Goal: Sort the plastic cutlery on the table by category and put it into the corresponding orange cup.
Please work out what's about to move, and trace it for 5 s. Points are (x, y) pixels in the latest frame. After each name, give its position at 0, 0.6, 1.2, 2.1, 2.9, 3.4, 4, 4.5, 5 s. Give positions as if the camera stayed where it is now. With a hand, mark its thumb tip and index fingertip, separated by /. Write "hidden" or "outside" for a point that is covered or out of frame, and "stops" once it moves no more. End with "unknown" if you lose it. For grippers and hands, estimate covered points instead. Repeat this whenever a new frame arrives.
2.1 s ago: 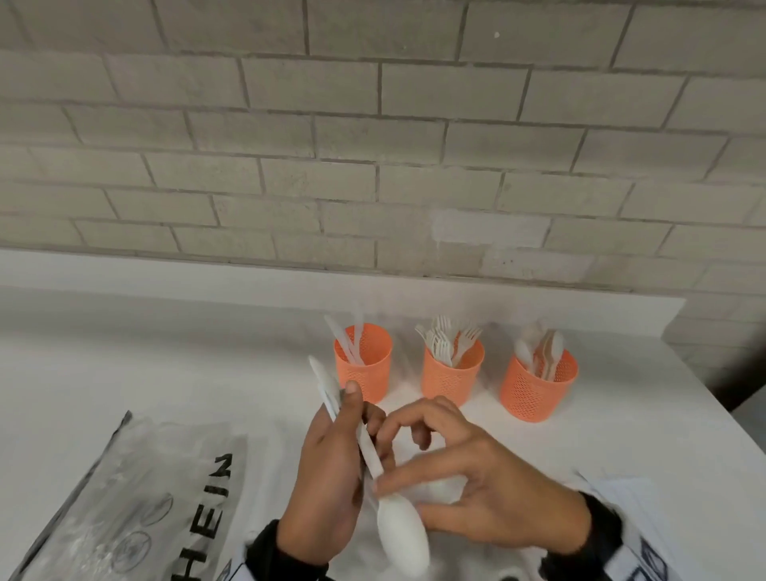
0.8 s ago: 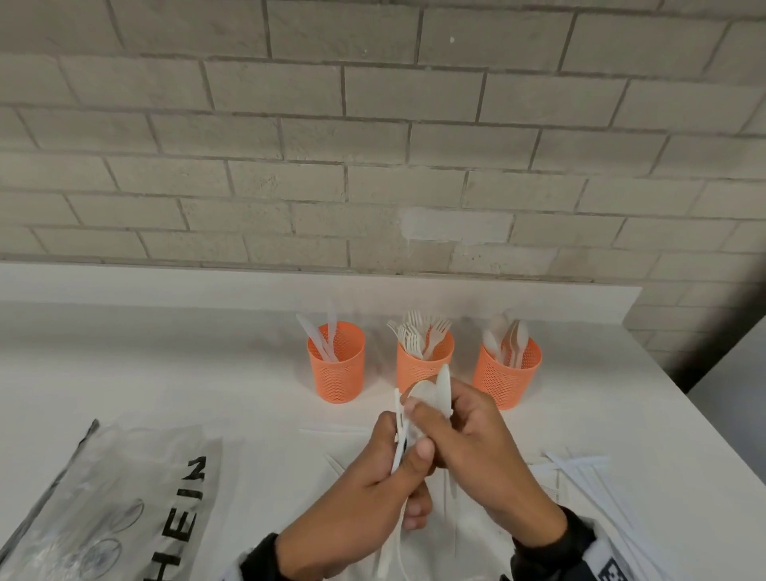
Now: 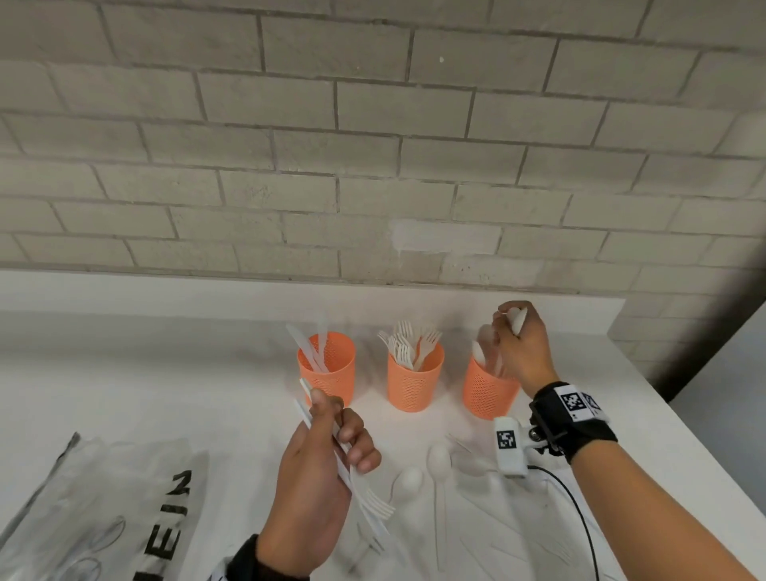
white plastic fork: (345, 455) (352, 445) (371, 447) (441, 382) hidden hidden hidden hidden hidden
white plastic knife: (343, 477) (361, 469) (365, 448) (332, 429) (339, 343) hidden hidden hidden hidden
white plastic spoon: (395, 503) (395, 503) (395, 503) (395, 503) (395, 503) (395, 503) (395, 503) (395, 503) (408, 493)
white plastic fork: hidden hidden (360, 520) (360, 520) (360, 520) (360, 520) (360, 520) (373, 506) (393, 461)
white plastic fork: hidden hidden hidden hidden hidden outside outside (493, 561) (496, 493)
left hand: (319, 384)/(342, 418) (309, 377)/(344, 409) (353, 467)/(370, 446) (340, 443)/(345, 447) (332, 356)/(334, 353) (316, 482)/(338, 423) (313, 471)/(312, 466) (361, 513)/(352, 506) (397, 476)/(382, 477)
right hand: (502, 316)/(501, 311) (389, 480)/(390, 481) (427, 429)/(423, 435) (468, 350)/(468, 345) (459, 400)/(462, 383) outside outside (500, 579)/(550, 510) (543, 545)/(530, 515)

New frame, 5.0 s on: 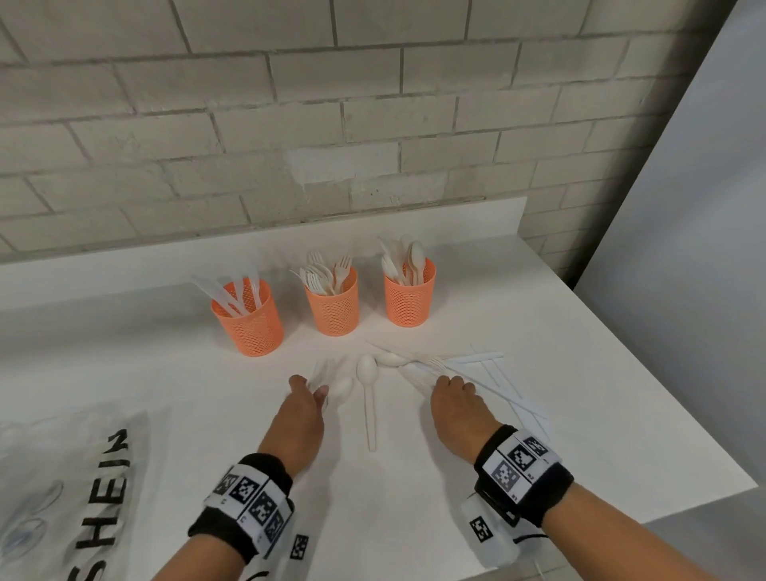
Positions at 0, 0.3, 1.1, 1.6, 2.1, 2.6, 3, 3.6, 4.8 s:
bunch of white plastic cutlery: (467, 377) (468, 378) (460, 368) (451, 368) (457, 394) (476, 336) (349, 319) (293, 386) (233, 398)
left hand: (324, 387)/(311, 392) (333, 403)/(317, 411) (367, 396)/(355, 398) (416, 363)/(418, 354) (419, 387)/(433, 373) (402, 358)/(392, 361) (351, 321)/(370, 304) (298, 349)/(323, 343) (225, 357)/(243, 362)
right hand: (456, 411)/(446, 392) (465, 422)/(445, 396) (489, 388)/(502, 374) (496, 393)/(497, 384) (477, 381)/(481, 376) (470, 334)/(473, 337) (349, 303)/(338, 287) (299, 339)/(285, 316) (309, 475)/(325, 480)

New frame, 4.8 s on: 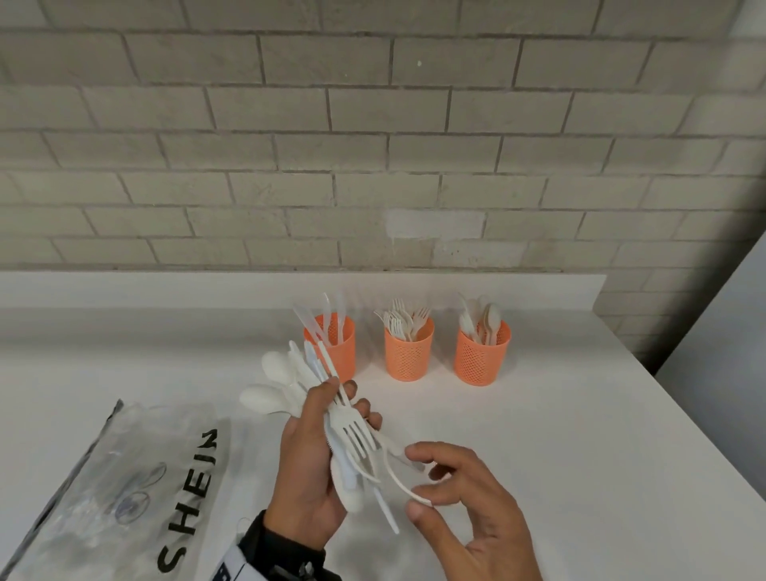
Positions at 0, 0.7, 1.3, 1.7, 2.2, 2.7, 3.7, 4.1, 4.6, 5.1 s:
bunch of white plastic cutlery: (329, 419) (331, 392) (346, 389) (333, 364) (331, 360) (330, 384) (353, 376) (362, 382) (385, 389) (369, 384)
bunch of white plastic forks: hidden (420, 447) (473, 374) (418, 415) (442, 346) (434, 274) hidden hidden hidden hidden
pair of white plastic spoons: hidden hidden hidden hidden hidden hidden hidden (418, 285) (411, 311) (509, 283)
left hand: (340, 380)/(353, 388) (360, 371)/(368, 383) (361, 365)/(359, 353) (338, 328)/(340, 325) (345, 336)/(348, 334) (352, 372)/(340, 371) (383, 388)/(371, 367) (386, 399)/(369, 373) (410, 412)/(397, 375) (401, 396)/(385, 372)
right hand: (407, 503)/(420, 513) (371, 457)/(391, 458) (520, 336)/(504, 340) (373, 460)/(386, 439) (436, 349)/(439, 357) (448, 236)/(447, 239) (342, 351)/(345, 316) (425, 245)/(417, 261) (395, 290)/(405, 308) (502, 268)/(512, 252)

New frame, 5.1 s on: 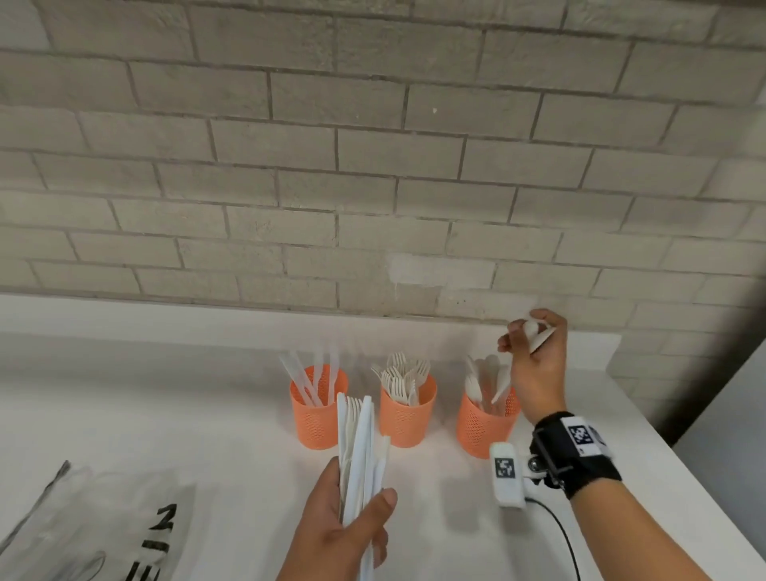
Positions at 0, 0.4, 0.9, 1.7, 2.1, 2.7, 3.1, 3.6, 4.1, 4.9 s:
bunch of white plastic cutlery: (359, 473) (357, 463) (362, 479) (331, 471) (352, 479) (344, 481) (364, 495) (253, 516) (184, 512) (276, 482)
pair of white plastic knives: hidden hidden hidden (412, 478) (409, 488) (482, 403) (423, 469) (383, 380) (322, 337) hidden
left hand: (397, 493)/(380, 456) (393, 490)/(380, 435) (406, 497)/(387, 440) (362, 485)/(353, 465) (389, 501)/(373, 468) (380, 515)/(362, 479) (399, 554)/(403, 493) outside/(287, 546) (255, 514)/(213, 508) (325, 468)/(299, 489)
right hand: (516, 332)/(530, 316) (484, 350)/(499, 340) (394, 437)/(392, 430) (464, 404)/(465, 408) (459, 395)/(459, 399) (450, 384)/(451, 363) (394, 532)/(374, 517) (377, 392)/(376, 387) (319, 341)/(309, 321) (388, 459)/(391, 465)

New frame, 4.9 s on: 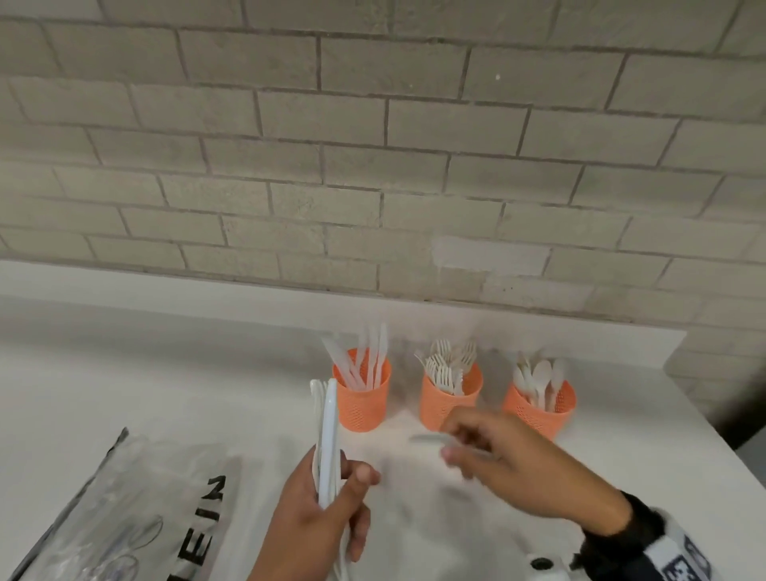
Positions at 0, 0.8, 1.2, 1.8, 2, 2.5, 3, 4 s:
bunch of white plastic cutlery: (328, 467) (349, 476) (363, 456) (395, 444) (381, 442) (391, 456) (374, 458) (327, 436)
pair of white plastic forks: hidden hidden hidden hidden (456, 463) (461, 423) (510, 408) (496, 495)
left hand: (379, 458)/(350, 475) (351, 415)/(386, 409) (374, 406)/(397, 401) (432, 444)/(431, 442) (411, 444)/(430, 459) (427, 464)/(447, 448) (392, 439)/(405, 464) (353, 405)/(365, 442)
right hand: (441, 452)/(445, 459) (548, 383)/(546, 365) (410, 535)/(417, 513) (438, 495)/(434, 484) (447, 487)/(458, 479) (425, 418)/(434, 416) (513, 386)/(506, 389) (440, 503)/(449, 504)

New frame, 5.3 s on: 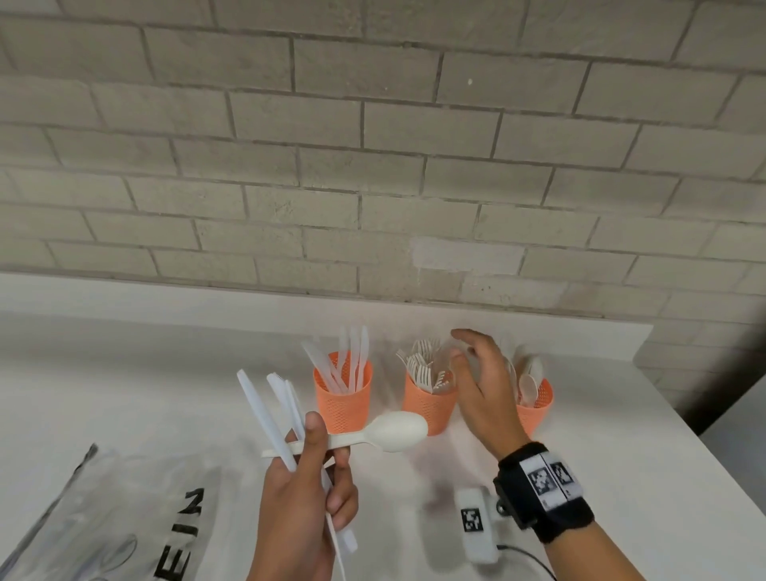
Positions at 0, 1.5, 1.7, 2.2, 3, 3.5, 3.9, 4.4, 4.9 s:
bunch of white plastic cutlery: (299, 449) (379, 488) (376, 494) (344, 474) (393, 468) (435, 445) (388, 531) (391, 470) (322, 341)
left hand: (312, 409)/(335, 450) (401, 458)/(433, 475) (394, 459)/(429, 465) (354, 438)/(381, 420) (396, 449)/(433, 442) (413, 517)/(402, 529) unknown
right hand: (454, 355)/(447, 339) (399, 442)/(408, 437) (402, 440)/(408, 441) (492, 431)/(527, 439) (393, 488)/(383, 495) (447, 460)/(434, 450) (402, 567)/(397, 521) (404, 515)/(375, 449) (392, 542)/(393, 501)

